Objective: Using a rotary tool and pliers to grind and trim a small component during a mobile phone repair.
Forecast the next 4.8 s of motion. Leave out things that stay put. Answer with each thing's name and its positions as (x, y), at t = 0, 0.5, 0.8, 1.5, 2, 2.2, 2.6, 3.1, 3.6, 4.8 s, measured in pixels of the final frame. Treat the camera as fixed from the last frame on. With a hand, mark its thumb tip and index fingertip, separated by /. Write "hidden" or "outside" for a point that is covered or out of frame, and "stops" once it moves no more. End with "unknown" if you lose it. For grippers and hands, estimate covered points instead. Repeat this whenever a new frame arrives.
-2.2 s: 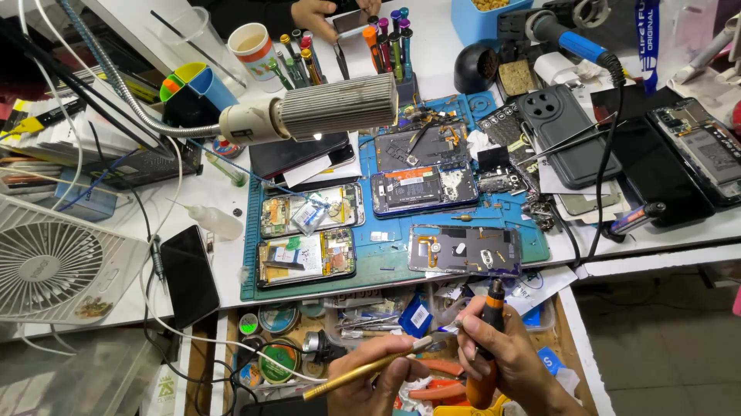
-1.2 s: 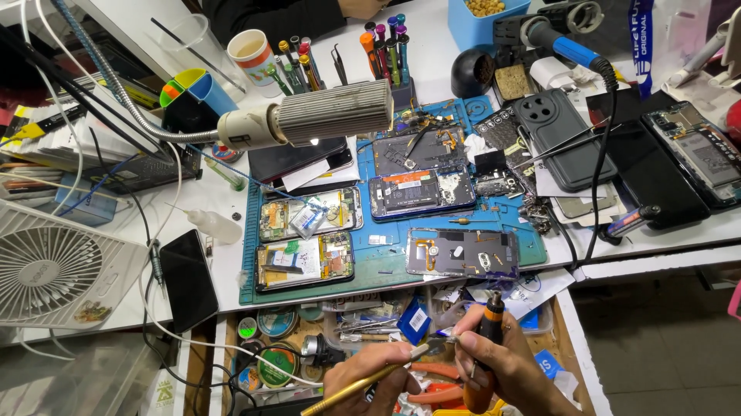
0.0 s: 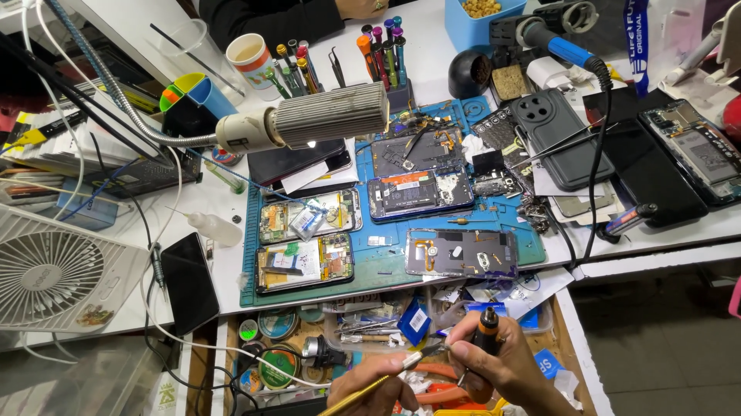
gold-handled craft knife: (373, 386) (381, 392) (376, 393) (387, 398) (381, 395) (390, 399) (393, 400) (422, 390) (426, 380) (420, 385)
thin metal rod bit: (461, 374) (467, 375) (464, 378) (458, 386) (458, 391) hidden hidden hidden hidden hidden
left hand: (400, 377)/(402, 361) (418, 407)/(409, 369) (401, 382)/(407, 365) (403, 385)/(415, 375) (398, 392)/(410, 374) (406, 396)/(413, 381) outside/(413, 383) outside/(421, 395) (429, 411)/(427, 386) (418, 409)/(407, 378)
right hand: (453, 346)/(451, 348) (456, 347)/(458, 349) (457, 353)/(456, 349) (451, 359)/(453, 351) (445, 365)/(449, 355) (449, 366)/(449, 359) (449, 374)/(450, 369) (446, 364)/(441, 361) (447, 340)/(447, 353) (452, 357)/(455, 372)

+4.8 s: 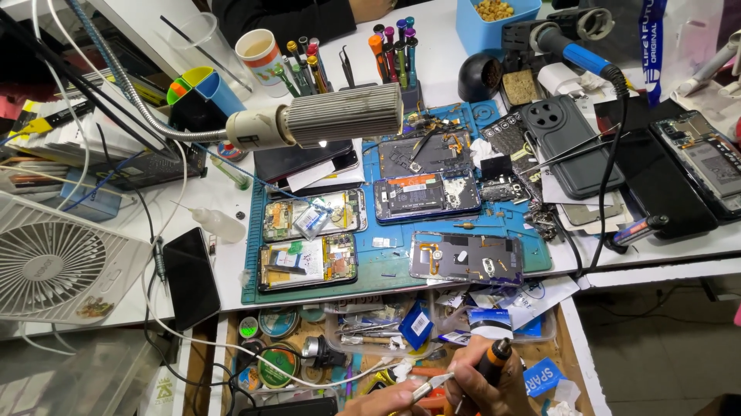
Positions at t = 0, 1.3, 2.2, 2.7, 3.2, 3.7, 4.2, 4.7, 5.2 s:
orange and black rotary tool: (486, 374) (471, 363) (486, 380) (470, 365) (465, 375) (456, 364) (464, 368) stops
gold-handled craft knife: (423, 391) (431, 382) (404, 362) (406, 370) (406, 355) (416, 359) (409, 344) (415, 361) (391, 351)
thin metal rod bit: hidden hidden (446, 362) (440, 371) (424, 358) (426, 356) (428, 354) (428, 360) (428, 367)
left hand: (420, 415)/(410, 383) (421, 409)/(425, 379) (441, 366)/(449, 356) (430, 360)/(433, 360) (419, 363)/(411, 379) (412, 372)/(406, 382) (426, 358)/(426, 357) (425, 361)/(433, 361) (417, 360)/(428, 360)
right hand: (457, 364)/(458, 378) (449, 349)/(453, 378) (458, 363)/(455, 357) (442, 350)/(447, 367) (425, 368)/(426, 361) (425, 361)/(436, 369) (427, 361)/(427, 364) (429, 361)/(432, 369) (430, 369)/(443, 379)

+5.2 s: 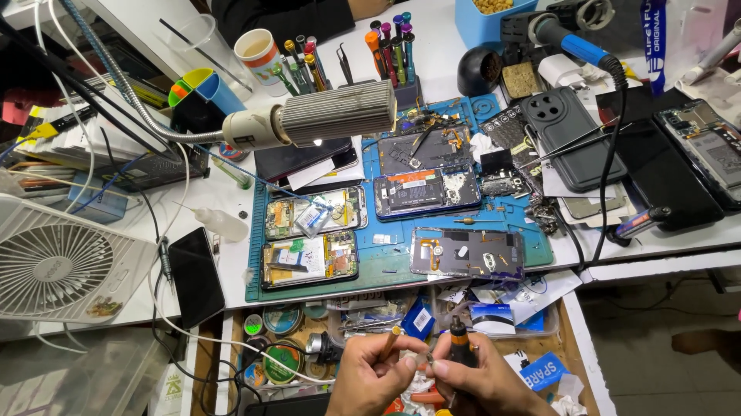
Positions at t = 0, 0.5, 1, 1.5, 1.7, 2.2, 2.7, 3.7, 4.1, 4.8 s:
orange and black rotary tool: (462, 362) (460, 363) (466, 359) (463, 363) (464, 360) (478, 358) (478, 357) (473, 356) (471, 358) (466, 356)
gold-handled craft knife: (389, 346) (380, 339) (416, 401) (409, 373) (403, 365) (385, 282) (381, 287) (434, 349) (435, 336) (415, 326)
thin metal rod bit: (426, 361) (427, 362) (431, 348) (429, 350) (428, 349) (451, 352) (452, 353) (439, 359) (441, 364) (436, 350)
left hand: (415, 354)/(427, 354) (419, 349)/(426, 359) (429, 361)/(436, 351) (425, 350)/(426, 346) (421, 346)/(424, 343) (375, 290)/(381, 279) (362, 295)/(366, 284) (436, 349)/(435, 330) (431, 336)/(421, 338) (422, 333)/(425, 353)
right hand: (429, 363)/(442, 373) (430, 360)/(443, 373) (432, 350)/(433, 351) (425, 352)/(419, 360) (428, 353)/(422, 356) (445, 336)/(432, 337) (444, 336)/(435, 341) (436, 345)/(429, 339) (434, 341)/(435, 338) (437, 350)/(435, 356)

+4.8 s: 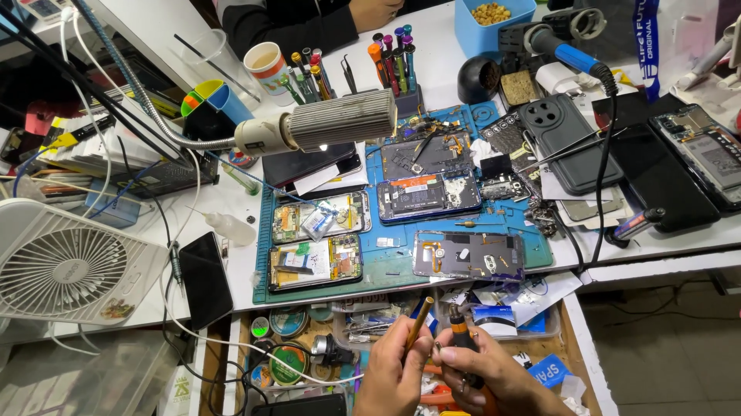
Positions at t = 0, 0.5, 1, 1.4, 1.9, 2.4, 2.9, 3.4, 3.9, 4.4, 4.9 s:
orange and black rotary tool: (468, 356) (468, 363) (483, 356) (468, 365) (486, 353) (476, 353) (480, 351) (433, 351) (397, 336) stops
gold-handled craft knife: (417, 326) (424, 343) (390, 332) (421, 350) (391, 255) (405, 339) (358, 324) (324, 339) (312, 352) (359, 333) (380, 300)
thin metal rod bit: (438, 350) (443, 340) (448, 330) (449, 333) (451, 337) (444, 332) (454, 329) (358, 352) (340, 358) (381, 332) (423, 328)
left hand: (424, 333)/(427, 353) (430, 345)/(427, 352) (380, 349)/(384, 310) (430, 364)/(438, 354) (384, 268)/(386, 263) (437, 352)/(431, 339) (390, 333)/(392, 336) (353, 345)/(355, 348) (334, 351)/(339, 349) (378, 338)/(386, 336) (378, 321)/(404, 301)
right hand: (439, 350)/(438, 357) (438, 373)/(442, 365) (446, 334)/(455, 336) (430, 364)/(441, 367) (454, 316)/(442, 320) (448, 314)/(438, 322) (451, 314)/(440, 316) (438, 365)/(425, 341) (390, 340)/(364, 326) (387, 333)/(374, 327) (427, 325)/(421, 328)

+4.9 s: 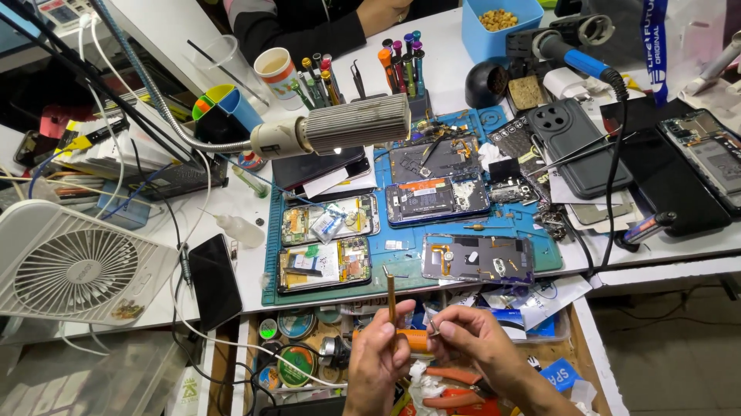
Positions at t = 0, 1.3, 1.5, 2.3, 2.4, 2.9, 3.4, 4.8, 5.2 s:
gold-handled craft knife: (391, 303) (410, 311) stops
thin metal rod bit: (434, 332) (429, 329) (396, 318) (384, 318) (392, 306) (444, 277) (409, 266) (467, 298) (456, 306)
brass cone-shaped bit: (476, 226) (476, 226) (476, 226) (476, 226) (480, 225) (457, 274) hidden (510, 229) (510, 229)
left hand: (390, 324)/(415, 304) (427, 328)/(431, 326) (396, 316)/(397, 294) (378, 314)/(391, 300) (388, 300)/(409, 289) (445, 278)/(452, 274) (382, 275)/(393, 276) (392, 289)/(390, 271) (422, 306)/(425, 294)
right hand: (438, 328)/(432, 331) (430, 336)/(426, 337) (469, 279)/(460, 267) (521, 218)/(508, 226) (495, 221)/(506, 228) (484, 261)/(486, 279) (469, 257)/(466, 253) (459, 299)/(453, 303) (456, 306)/(450, 304)

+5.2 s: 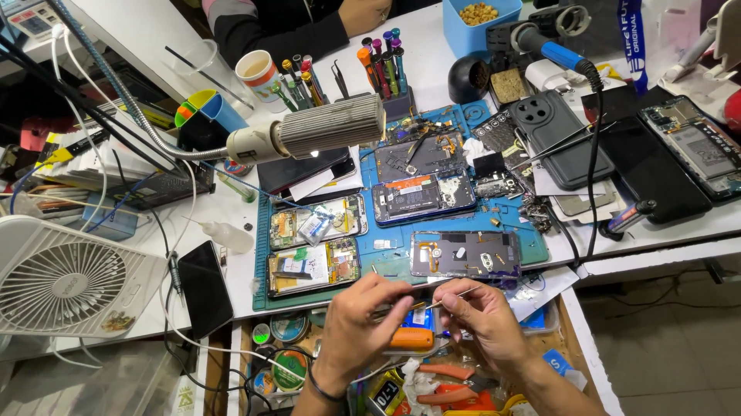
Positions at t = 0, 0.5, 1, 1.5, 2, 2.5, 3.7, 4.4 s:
thin metal rod bit: (443, 300) (432, 309) (429, 306) (385, 305) (418, 267) (435, 247) (441, 234) hidden
left hand: (409, 302)/(411, 290) (423, 318)/(424, 312) (415, 319)/(415, 314) (369, 320)/(374, 312) (408, 278)/(406, 272) (428, 257)/(427, 251) (456, 249)/(446, 245) (446, 223)/(432, 226)
right hand: (443, 300)/(437, 298) (449, 297)/(450, 323) (447, 301)/(446, 308) (468, 220)/(479, 214) (463, 223)/(460, 228) (458, 231)/(453, 237) (447, 233)/(458, 251) (486, 223)/(506, 216)

